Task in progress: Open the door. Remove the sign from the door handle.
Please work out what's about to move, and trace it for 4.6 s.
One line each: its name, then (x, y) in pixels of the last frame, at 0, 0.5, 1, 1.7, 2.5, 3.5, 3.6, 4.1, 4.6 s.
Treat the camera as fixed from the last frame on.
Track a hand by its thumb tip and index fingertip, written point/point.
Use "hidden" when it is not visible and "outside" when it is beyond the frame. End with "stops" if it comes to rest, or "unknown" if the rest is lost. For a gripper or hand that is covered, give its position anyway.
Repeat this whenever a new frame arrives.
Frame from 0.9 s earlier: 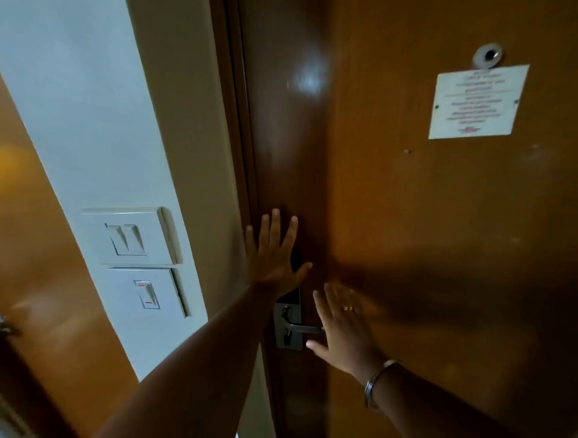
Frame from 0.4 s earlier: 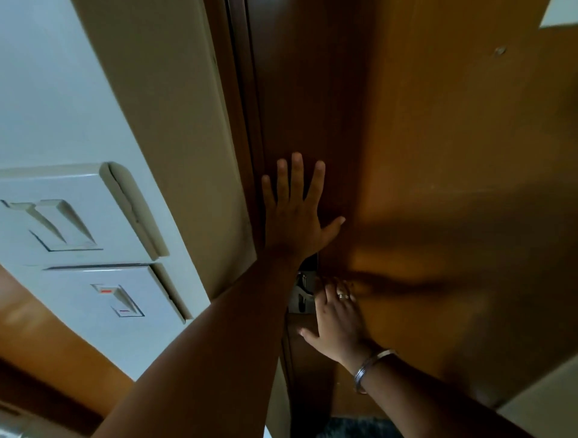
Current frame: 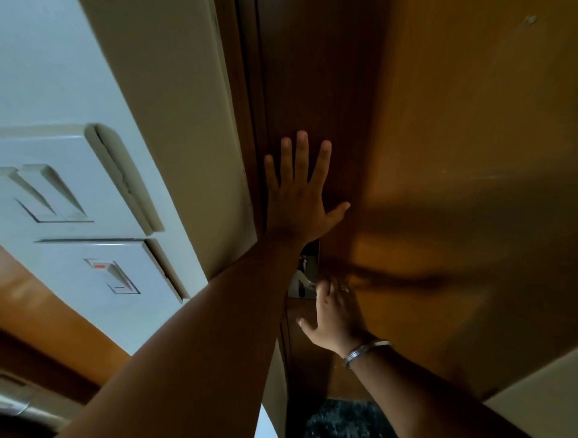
brown wooden door: (415, 190) (432, 193) (463, 212) (555, 303) outside hidden hidden outside outside
left hand: (346, 200)/(317, 141) (347, 206)/(316, 144) (362, 243)/(330, 171) outside/(292, 411) outside unknown
right hand: (297, 314)/(314, 286) (304, 328)/(315, 289) (310, 366)/(324, 332) outside unknown

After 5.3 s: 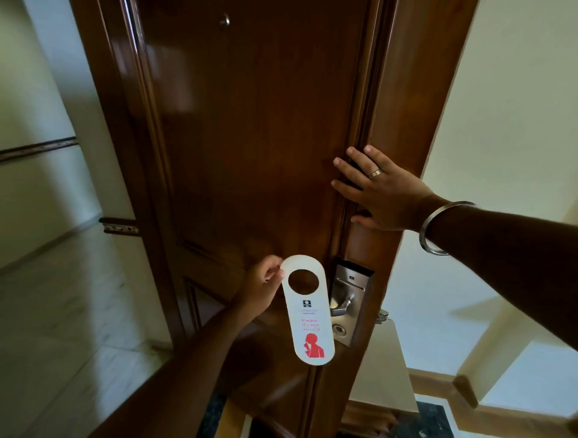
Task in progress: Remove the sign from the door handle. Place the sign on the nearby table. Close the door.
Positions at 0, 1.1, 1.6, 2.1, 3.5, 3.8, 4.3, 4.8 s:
brown wooden door: (266, 199) (247, 375) (247, 375) (247, 375) (170, 203) (131, 202) (44, 237) outside
white do-not-disturb sign: (308, 311) (455, 326) (418, 326) (391, 360) (406, 348) (406, 348) (406, 348) hidden
left hand: (285, 270)/(286, 267) (430, 343)/(424, 343) (408, 337)/(407, 334) (382, 365)/(375, 363) (364, 249)/(345, 222) (357, 253)/(342, 223) (314, 284)/(304, 243) (210, 346)/(189, 291)
right hand: (353, 216)/(339, 174) (450, 271)/(457, 278) (419, 312)/(420, 311) (398, 351)/(400, 348) (347, 254)/(332, 252) (343, 263)/(321, 259) (310, 317)/(294, 287) (212, 398)/(194, 348)

